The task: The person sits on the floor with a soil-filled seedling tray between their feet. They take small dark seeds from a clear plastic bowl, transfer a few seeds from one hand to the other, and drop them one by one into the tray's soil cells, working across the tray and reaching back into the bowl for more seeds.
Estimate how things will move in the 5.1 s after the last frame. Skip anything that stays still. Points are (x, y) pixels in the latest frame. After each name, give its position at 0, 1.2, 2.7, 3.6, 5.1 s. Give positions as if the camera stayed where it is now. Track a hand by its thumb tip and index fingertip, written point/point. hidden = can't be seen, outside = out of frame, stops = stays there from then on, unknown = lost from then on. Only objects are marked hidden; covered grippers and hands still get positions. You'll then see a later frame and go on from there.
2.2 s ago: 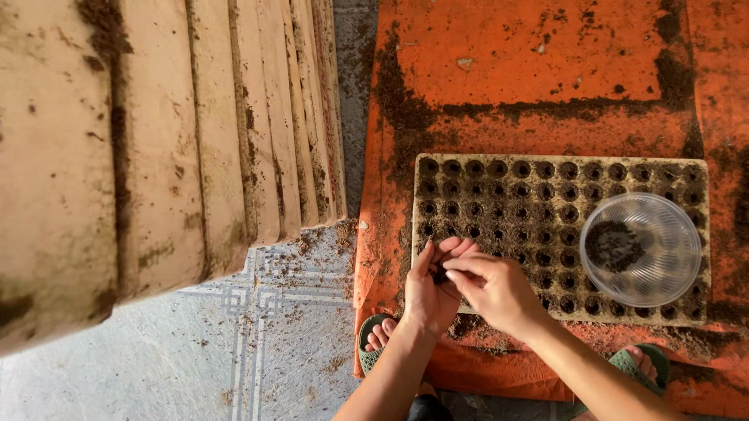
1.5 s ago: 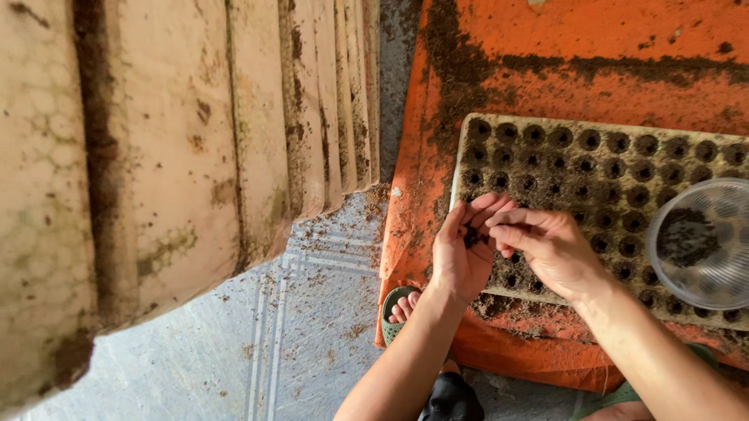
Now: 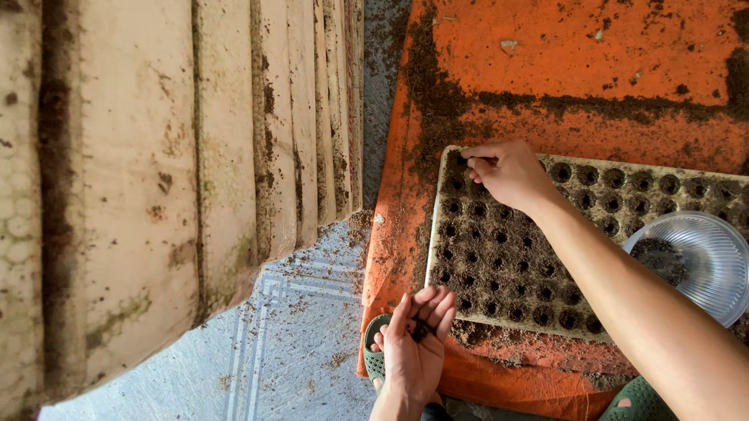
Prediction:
handful of small dark seeds: (420, 330) (420, 331) (420, 330) (415, 335) (398, 363)
left hand: (401, 298)/(429, 293) (401, 300)/(428, 292) (402, 300)/(428, 294) (398, 305)/(421, 300) (379, 329)/(401, 324)
right hand: (475, 164)/(463, 156) (473, 184)/(461, 178) (460, 229)/(451, 224) (467, 267)/(464, 266) (452, 310)/(446, 307)

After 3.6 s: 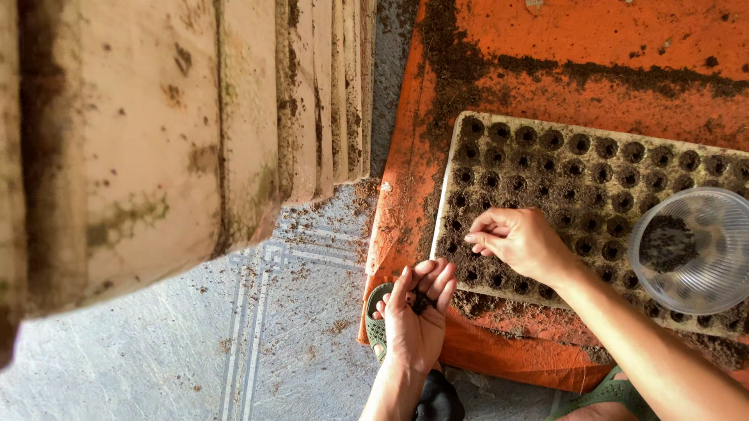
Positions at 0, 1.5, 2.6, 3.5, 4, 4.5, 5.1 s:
handful of small dark seeds: (420, 302) (402, 328) (404, 325) (420, 312) (431, 310) (441, 309) (423, 239)
left hand: (403, 271)/(427, 267) (384, 295)/(406, 291) (387, 293)/(409, 289) (403, 280)/(431, 273) (416, 278)/(447, 264) (432, 276)/(463, 275) (407, 209)/(439, 206)
right hand: (475, 237)/(471, 236) (457, 279)/(450, 277) (483, 271)/(481, 276) (494, 266)/(484, 256) (440, 334)/(430, 303) (447, 315)/(444, 305) (499, 243)/(495, 236)

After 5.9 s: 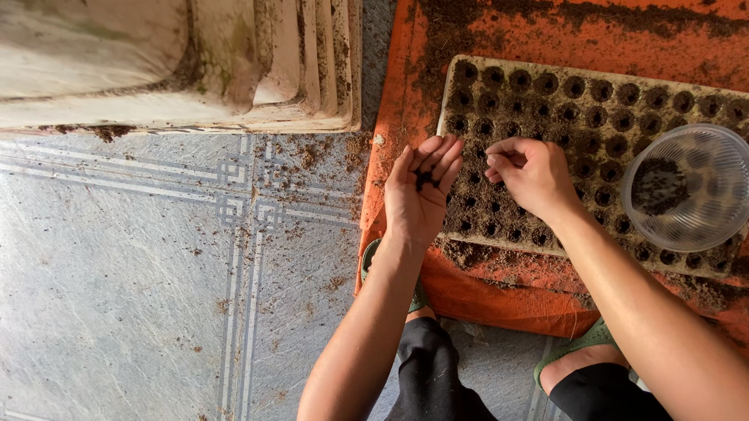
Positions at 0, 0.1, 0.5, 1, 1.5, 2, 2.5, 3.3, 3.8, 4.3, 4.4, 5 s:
handful of small dark seeds: (425, 179) (424, 179) (424, 178) (422, 174) (429, 167) (439, 165) (463, 169) (500, 175) (474, 192) (464, 192) (463, 193) (459, 194)
left hand: (404, 150)/(437, 140) (405, 150)/(437, 141) (403, 148)/(437, 139) (402, 147)/(434, 137) (410, 139)/(443, 130) (419, 137)/(453, 127) (457, 142)/(495, 120) (485, 147)/(522, 146) (459, 162)/(497, 159) (448, 164)/(484, 160) (447, 165)/(482, 161) (442, 168)/(477, 163)
right hand: (496, 160)/(491, 154) (494, 157)/(490, 152) (496, 149)/(490, 144) (506, 121)/(498, 116) (519, 81)/(506, 79) (509, 71)/(498, 62) (492, 182)/(470, 159) (539, 135)/(529, 128) (537, 71)/(535, 66) (535, 84)/(533, 79) (536, 88)/(533, 83) (533, 98)/(530, 93)

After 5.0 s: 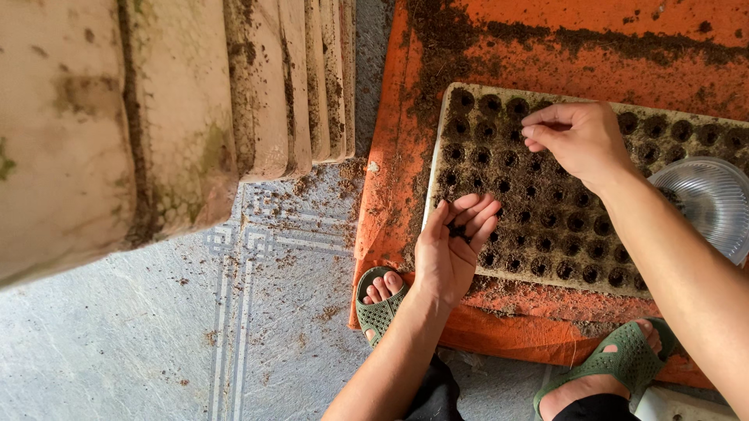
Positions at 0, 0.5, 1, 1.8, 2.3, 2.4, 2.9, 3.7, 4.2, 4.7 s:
handful of small dark seeds: (456, 232) (452, 233) (447, 235) (441, 239) (445, 243) (445, 243) (444, 239) (443, 232) (438, 237) (472, 244)
left hand: (439, 203)/(474, 200) (433, 204)/(466, 201) (428, 209)/(461, 203) (421, 212)/(454, 206) (426, 216)/(457, 210) (427, 217)/(458, 210) (457, 206)/(499, 197) (428, 206)/(463, 199) (420, 211)/(454, 202) (453, 215)/(493, 205)
right hand: (531, 131)/(527, 126) (525, 157)/(518, 154) (519, 183)/(516, 182) (515, 204)/(508, 208) (508, 248)/(508, 242) (502, 251)/(503, 241) (488, 261)/(480, 232) (505, 263)/(498, 259) (516, 266)/(507, 257) (512, 270)/(513, 247)

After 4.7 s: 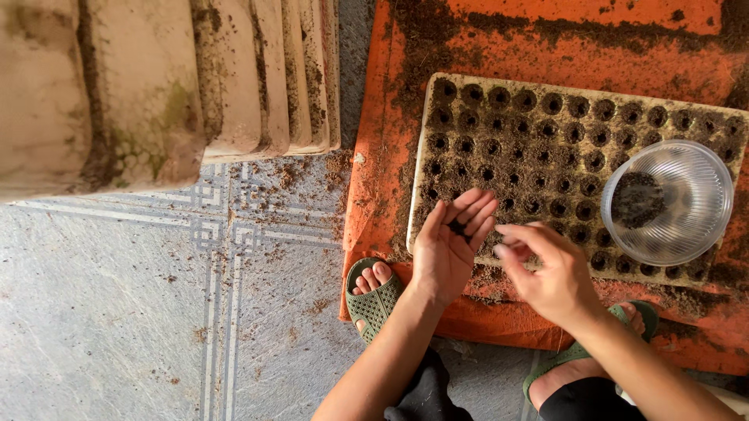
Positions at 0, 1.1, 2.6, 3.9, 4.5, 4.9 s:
handful of small dark seeds: (458, 229) (440, 233) (433, 233) (446, 228) hidden hidden
left hand: (438, 200)/(477, 190) (422, 205)/(455, 201) (416, 206)/(447, 200) (429, 199)/(462, 196) (478, 173)/(519, 164) (491, 177)/(528, 171)
right hand: (497, 253)/(497, 230) (526, 228)/(522, 217) (526, 200)/(521, 193) (538, 128)/(532, 119) (512, 220)/(498, 195) (521, 222)/(504, 199)

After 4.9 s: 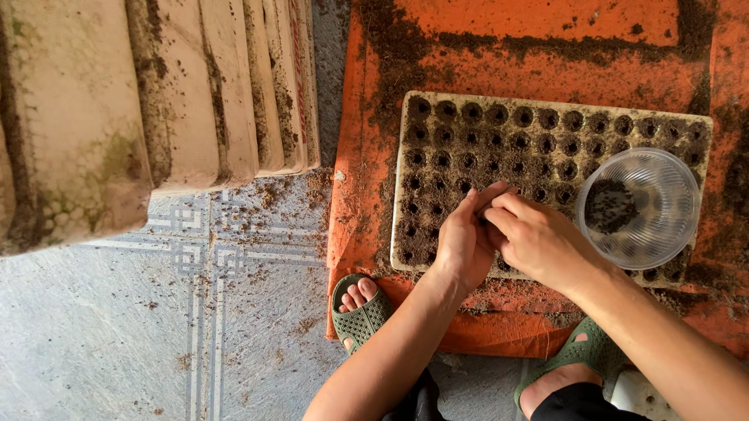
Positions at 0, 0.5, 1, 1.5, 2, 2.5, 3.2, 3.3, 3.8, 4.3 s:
handful of small dark seeds: hidden hidden (479, 212) (479, 208) (467, 227) (465, 228) stops
left hand: (470, 192)/(506, 185) (467, 188)/(499, 188) (466, 182)/(501, 182) (461, 175)/(497, 173) (452, 196)/(486, 195) (449, 198)/(483, 195) (448, 198)/(481, 197) stops
right hand: (502, 235)/(484, 213) (490, 223)/(485, 210) (498, 207)/(495, 204) (520, 194)/(517, 191) (518, 116)/(517, 112) (508, 105)/(506, 102) (531, 109)/(529, 105) (536, 113)/(533, 109) (534, 139)/(532, 136) (533, 170)/(526, 163)

